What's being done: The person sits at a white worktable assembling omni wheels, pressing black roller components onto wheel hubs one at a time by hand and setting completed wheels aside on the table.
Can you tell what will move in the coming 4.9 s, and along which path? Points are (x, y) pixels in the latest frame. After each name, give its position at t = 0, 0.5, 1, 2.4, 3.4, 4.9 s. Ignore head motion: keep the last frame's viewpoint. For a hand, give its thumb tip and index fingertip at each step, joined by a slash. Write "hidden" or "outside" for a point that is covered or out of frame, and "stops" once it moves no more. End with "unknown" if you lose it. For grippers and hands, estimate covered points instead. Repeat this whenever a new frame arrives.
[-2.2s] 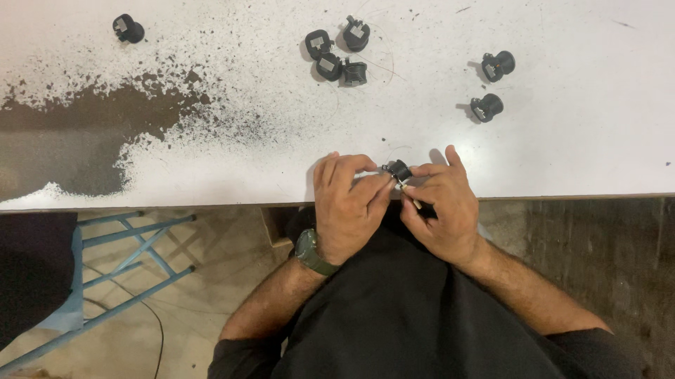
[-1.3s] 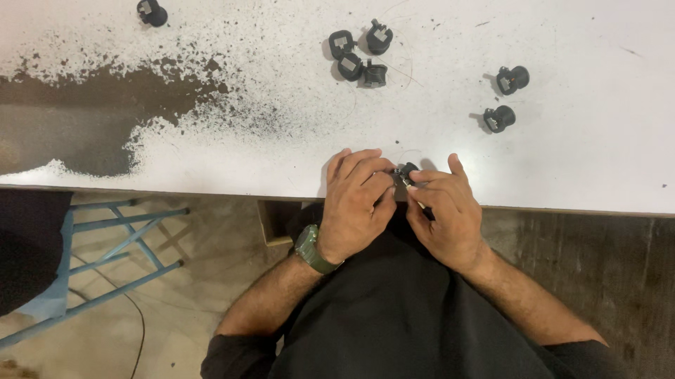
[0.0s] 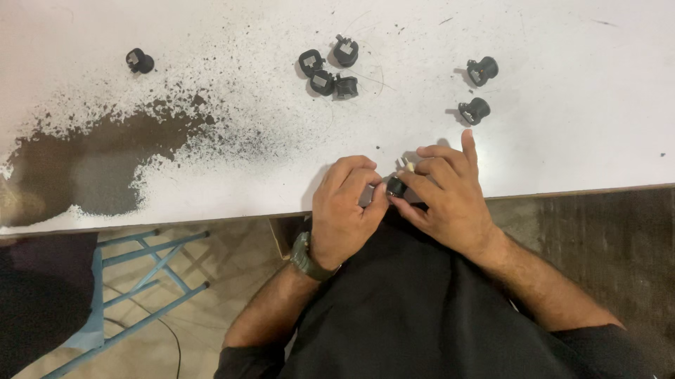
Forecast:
black plastic roller spool: (395, 187) (403, 185) (405, 186) (470, 96) stops
black plastic roller spool: (346, 87) (346, 87) (346, 87) (398, 174) stops
small blade with cream handle: (408, 165) (416, 193) (415, 198) (418, 155) (439, 177) (416, 201)
left hand: (382, 190)/(377, 183) (389, 193)/(380, 191) (391, 195)/(384, 193) (383, 188)/(386, 157) (397, 206)/(387, 187) (392, 193)/(388, 187)
right hand: (396, 200)/(400, 176) (414, 203)/(414, 197) (411, 204)/(414, 200) (405, 191)/(408, 165) (422, 195)/(425, 185) (411, 201)/(412, 201)

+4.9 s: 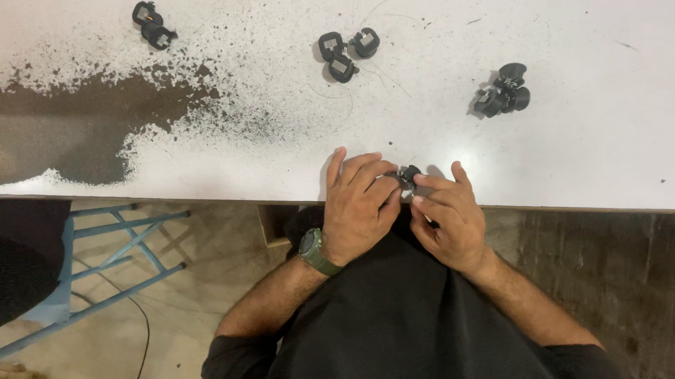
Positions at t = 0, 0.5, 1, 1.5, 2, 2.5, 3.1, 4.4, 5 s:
black plastic roller spool: (408, 177) (411, 174) (409, 178) (411, 179) (411, 183) (415, 183) (416, 183) (528, 128) (528, 128)
black plastic roller spool: (341, 68) (341, 68) (341, 68) (341, 68) (341, 68) (341, 68) (341, 68) (406, 176) (420, 169)
small blade with cream handle: (420, 202) (442, 181) (431, 163) (429, 165) (429, 167) (428, 190) (431, 211) (423, 152) (440, 153)
left hand: (396, 191)/(394, 186) (386, 183)/(386, 172) (386, 171)/(386, 166) (391, 185)/(390, 178) (394, 182)/(393, 174) (400, 190)/(392, 185) (403, 193)/(398, 190) (390, 172)/(394, 142) (407, 192)/(424, 167)
right hand: (414, 202)/(417, 202) (434, 191)/(428, 184) (410, 195)/(420, 171) (407, 195)/(420, 175) (407, 199)/(418, 178) (419, 200)/(423, 194) (417, 202)/(422, 196) (412, 190)/(413, 164) (423, 186)/(433, 165)

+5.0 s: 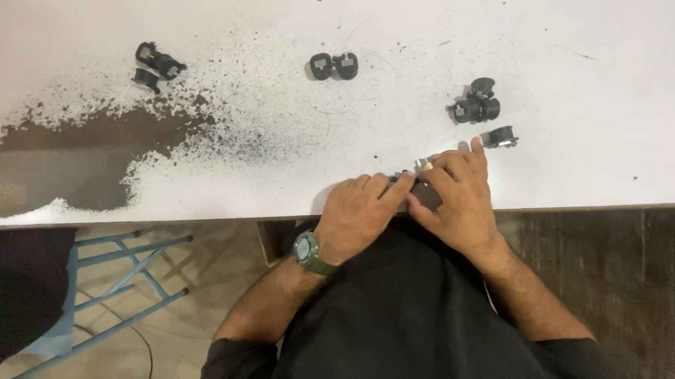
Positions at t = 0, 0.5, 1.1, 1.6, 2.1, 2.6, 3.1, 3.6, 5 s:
black plastic roller spool: (404, 180) (406, 182) (406, 182) (404, 181) (405, 181) (408, 180) (404, 188) (408, 184) (477, 128)
small blade with cream handle: (424, 164) (430, 188) (424, 213) (424, 213) (416, 210) (426, 160) (417, 169) (431, 179) (376, 199)
left hand: (395, 203)/(409, 178) (393, 199)/(391, 188) (395, 199)/(393, 197) (389, 195)/(387, 192) (387, 199)/(387, 197) (391, 191)/(390, 179) (396, 195)/(396, 188) (389, 194)/(382, 192) (355, 65)/(334, 52)
right hand: (411, 197)/(419, 177) (423, 201)/(423, 192) (412, 207)/(415, 198) (415, 206)/(417, 200) (412, 202)/(407, 198) (408, 194)/(417, 169) (403, 201)/(412, 180) (416, 200)/(422, 184) (389, 213)/(383, 203)

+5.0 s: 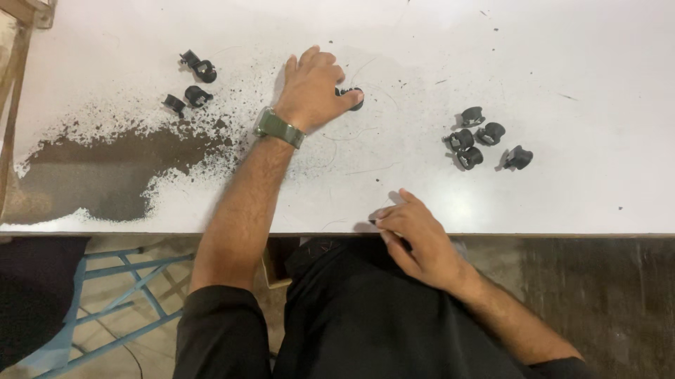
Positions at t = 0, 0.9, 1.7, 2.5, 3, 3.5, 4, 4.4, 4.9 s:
black plastic roller spool: (352, 99) (384, 211) (390, 212) (391, 211) stops
small blade with cream handle: (377, 221) (402, 192) (416, 191) (406, 237) (409, 238) (410, 240) (405, 237) (436, 182) (427, 189)
left hand: (361, 100)/(342, 88) (384, 224)/(386, 201) (379, 229)/(379, 219) (379, 226)/(379, 218) (383, 226)/(383, 224) (379, 221)/(378, 217) (377, 223)/(378, 219) (380, 223)/(380, 194) (391, 215)/(393, 204)
right hand: (389, 235)/(383, 225) (391, 231)/(392, 198) (401, 229)/(412, 202) (399, 234)/(402, 223) (398, 233)/(402, 226) (401, 234)/(403, 230) (399, 228)/(396, 225) (429, 216)/(424, 193) (411, 218)/(411, 202)

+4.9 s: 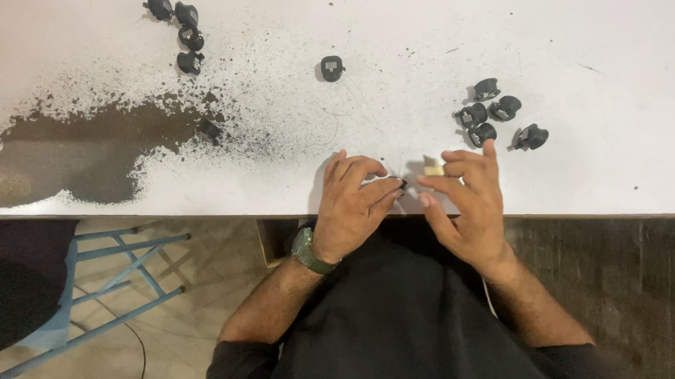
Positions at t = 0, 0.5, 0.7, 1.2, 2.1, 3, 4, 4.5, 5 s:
black plastic roller spool: (398, 186) (393, 189) (394, 190) (396, 192) (406, 198) (485, 140) stops
black plastic roller spool: (331, 68) (331, 68) (331, 68) (331, 68) (331, 68) (339, 72) (408, 181) stops
small blade with cream handle: (433, 168) (410, 170) (411, 171) (413, 174) (421, 225) (416, 184) (431, 164) (424, 214) (422, 215)
left hand: (395, 196)/(397, 184) (377, 200)/(374, 191) (380, 202)/(379, 194) (376, 196)/(373, 191) (397, 208)/(389, 203) (337, 90)/(354, 73) (393, 195)/(396, 184) (393, 201)/(392, 190) (399, 198)/(401, 190)
right hand: (416, 198)/(417, 182) (395, 204)/(402, 179) (395, 206)/(402, 182) (398, 209)/(404, 185) (410, 215)/(414, 210) (421, 201)/(409, 196) (407, 198)/(419, 173) (413, 208)/(418, 197) (411, 208)/(415, 199)

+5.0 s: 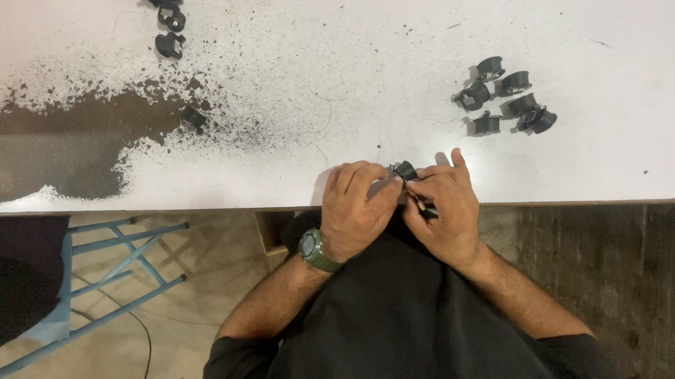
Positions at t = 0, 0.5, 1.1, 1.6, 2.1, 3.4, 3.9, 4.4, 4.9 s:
black plastic roller spool: (405, 172) (403, 171) (403, 166) (407, 167) (403, 177) (408, 179) (420, 173) (469, 111) (469, 111)
black plastic roller spool: (193, 117) (193, 117) (193, 117) (193, 117) (193, 117) (193, 117) (193, 117) (193, 117) (296, 113)
small blade with cream handle: (420, 203) (421, 210) (423, 204) (422, 149) (415, 157) (425, 207) (439, 198) (459, 150) hidden
left hand: (395, 187)/(397, 179) (389, 183)/(387, 179) (385, 182)/(384, 170) (393, 174)/(393, 164) (391, 177)/(390, 167) (396, 188)/(389, 182) (411, 183)/(402, 176) (179, 134)/(178, 93) (297, 125)/(298, 109)
right hand: (408, 196)/(411, 187) (410, 197)/(411, 194) (417, 190)/(409, 183) (404, 182)/(411, 159) (399, 192)/(407, 168) (413, 199)/(418, 192) (429, 191)/(432, 183) (463, 156)/(466, 151) (350, 201)/(330, 198)

